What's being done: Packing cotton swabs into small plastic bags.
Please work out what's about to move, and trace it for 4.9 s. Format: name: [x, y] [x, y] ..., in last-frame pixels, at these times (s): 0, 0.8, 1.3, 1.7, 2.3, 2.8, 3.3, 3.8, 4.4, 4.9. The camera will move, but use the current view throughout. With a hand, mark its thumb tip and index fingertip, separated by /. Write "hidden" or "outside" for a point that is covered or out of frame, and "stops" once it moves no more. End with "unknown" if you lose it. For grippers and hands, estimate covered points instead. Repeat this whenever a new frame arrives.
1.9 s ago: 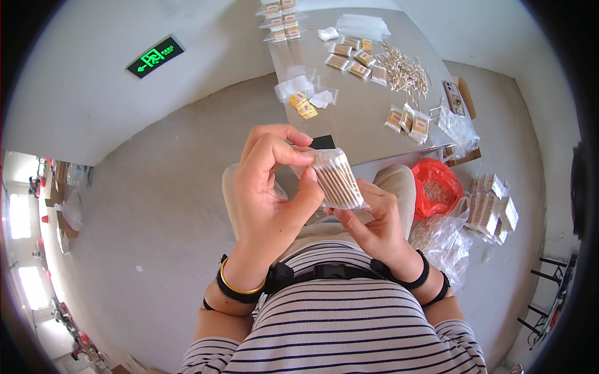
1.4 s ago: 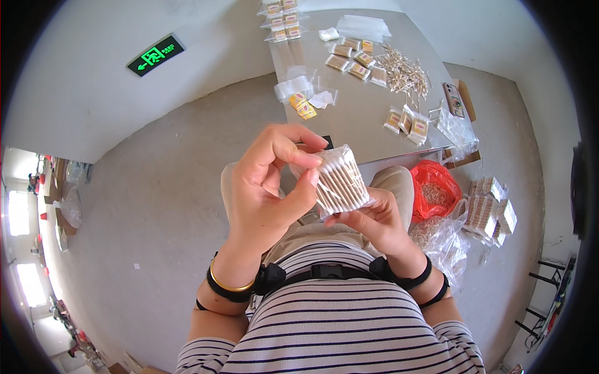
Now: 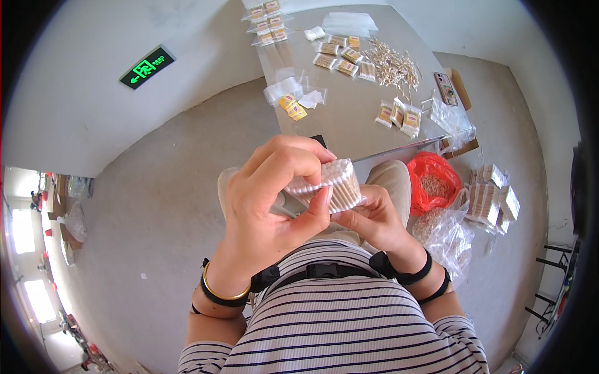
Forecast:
clear bag of cotton swabs with yellow label: [335, 185] [319, 177] [316, 165] [329, 182] [322, 175] [332, 182] [342, 199] [343, 209] [338, 213] [336, 224]
left hand: [322, 189]/[314, 178] [300, 164]/[291, 142] [331, 186]/[332, 161] [335, 197]/[344, 164] [326, 191]/[327, 166] [330, 205]/[334, 171] [333, 210]/[325, 162] [322, 226]/[332, 207] [330, 222]/[321, 200] [327, 229]/[318, 207]
right hand: [335, 216]/[320, 207] [333, 218]/[317, 212] [340, 212]/[342, 186] [357, 195]/[354, 176] [365, 184]/[357, 169] [365, 200]/[359, 176] [360, 220]/[351, 186] [361, 223]/[352, 194] [348, 239]/[352, 192] [352, 233]/[353, 210]

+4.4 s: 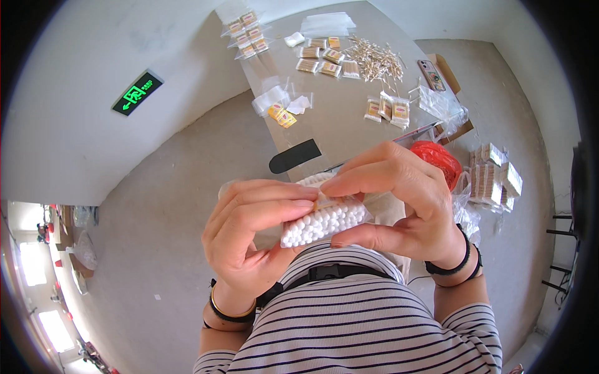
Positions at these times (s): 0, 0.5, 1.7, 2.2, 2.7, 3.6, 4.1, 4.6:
clear bag of cotton swabs with yellow label: [322, 213] [321, 224] [331, 230] [322, 213] [307, 216] [307, 212] [310, 213] [330, 238]
left hand: [319, 223]/[303, 203] [315, 230]/[302, 210] [323, 221]/[319, 201] [320, 229]/[302, 208] [305, 248]/[297, 253] [302, 249]/[300, 261] [309, 248]/[304, 258] [321, 238]/[299, 231]
right hand: [335, 237]/[332, 192] [339, 231]/[333, 209] [318, 253]/[315, 207] [323, 251]/[324, 218] [339, 251]/[337, 236] [345, 247]/[340, 253] [341, 249]/[340, 245] [327, 265]/[319, 234]

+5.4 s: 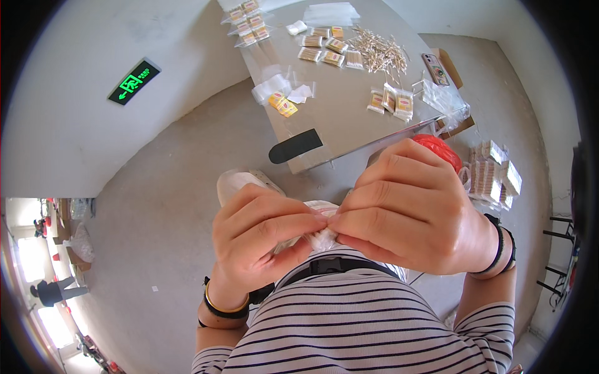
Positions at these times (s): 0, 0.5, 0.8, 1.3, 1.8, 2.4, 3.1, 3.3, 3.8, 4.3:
clear bag of cotton swabs with yellow label: [323, 230] [325, 235] [310, 218] [327, 206] [342, 205] [326, 181] [330, 178] [327, 177] [322, 177] [309, 172]
left hand: [312, 232]/[319, 217] [318, 245]/[324, 234] [317, 238]/[319, 237] [310, 242]/[278, 225] [299, 213]/[291, 200] [298, 201]/[280, 185] [304, 194]/[286, 178] [304, 192]/[286, 179] [292, 188]/[277, 179] [261, 170]/[263, 170]
right hand: [350, 234]/[349, 216] [351, 240]/[352, 230] [345, 251]/[346, 234] [361, 233]/[354, 232] [373, 222]/[365, 243] [368, 209]/[370, 163] [351, 212]/[342, 171] [350, 202]/[340, 172] [349, 194]/[334, 169] [357, 172]/[327, 163]

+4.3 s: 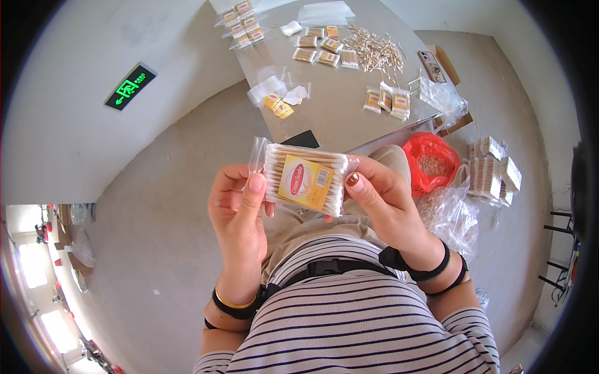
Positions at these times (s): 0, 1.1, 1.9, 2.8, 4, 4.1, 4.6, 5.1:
clear bag of cotton swabs with yellow label: [301, 178] [289, 181] [294, 168] [295, 166] [276, 195] [273, 204] [276, 218] [273, 218]
left hand: [253, 177]/[256, 176] [266, 209]/[251, 174] [275, 212]/[259, 178] [272, 217]/[259, 183] [271, 201]/[253, 172] [267, 202]/[256, 175] [285, 219]/[265, 188] [294, 217]/[266, 188]
right hand: [350, 177]/[320, 169] [339, 199]/[356, 170] [354, 177]/[344, 151] [350, 172]/[352, 144] [334, 214]/[352, 190] [329, 227]/[350, 201] [316, 245]/[327, 205] [315, 241]/[326, 218]

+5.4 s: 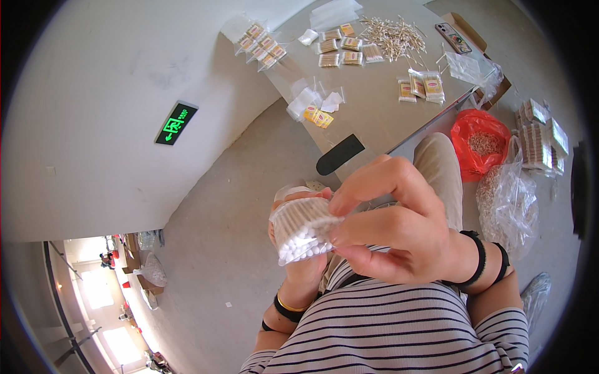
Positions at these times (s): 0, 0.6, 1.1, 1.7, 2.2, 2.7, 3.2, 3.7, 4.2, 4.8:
clear bag of cotton swabs with yellow label: [302, 227] [309, 229] [314, 233] [316, 233] [314, 190] [321, 175] [312, 171] [313, 169] [310, 168] [349, 216]
left hand: [329, 222]/[308, 200] [312, 226]/[302, 206] [340, 227]/[313, 200] [325, 219]/[319, 204] [314, 216]/[303, 198] [320, 217]/[304, 216] [311, 199]/[293, 203] [308, 196]/[292, 202] [299, 191]/[292, 185] [360, 219]/[332, 176]
right hand: [339, 248]/[339, 234] [337, 245]/[335, 216] [333, 256]/[319, 217] [337, 253]/[321, 213] [358, 200]/[358, 171] [359, 162]/[357, 145] [350, 158]/[351, 142] [351, 159]/[353, 142] [356, 171]/[355, 155] [363, 203]/[358, 190]

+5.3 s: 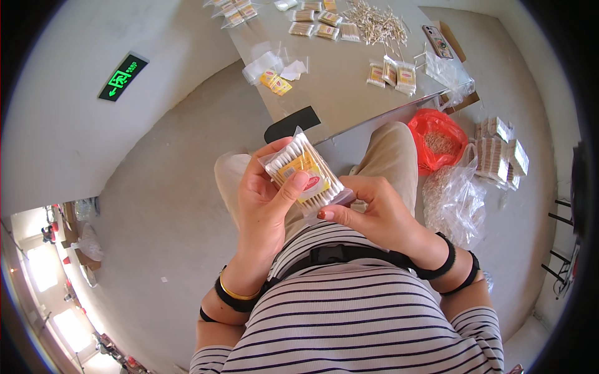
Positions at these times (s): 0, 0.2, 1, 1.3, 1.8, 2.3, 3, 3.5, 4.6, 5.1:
clear bag of cotton swabs with yellow label: [303, 174] [298, 173] [287, 159] [279, 146] [281, 132] [265, 131] [274, 141] [310, 165] [321, 180] [302, 205]
left hand: [301, 173]/[287, 143] [299, 179]/[290, 153] [288, 165]/[298, 145] [281, 156]/[310, 141] [280, 145]/[311, 135] [276, 149]/[293, 120] [225, 169]/[237, 108] [298, 170]/[293, 166] [281, 145]/[273, 140] [324, 207]/[321, 181]
right hand: [321, 221]/[319, 208] [315, 212]/[318, 208] [310, 197]/[304, 205] [304, 184]/[298, 191] [297, 176]/[295, 178] [303, 170]/[304, 164] [334, 145]/[337, 134] [336, 168]/[339, 159] [325, 126]/[336, 133] [327, 152]/[325, 163]

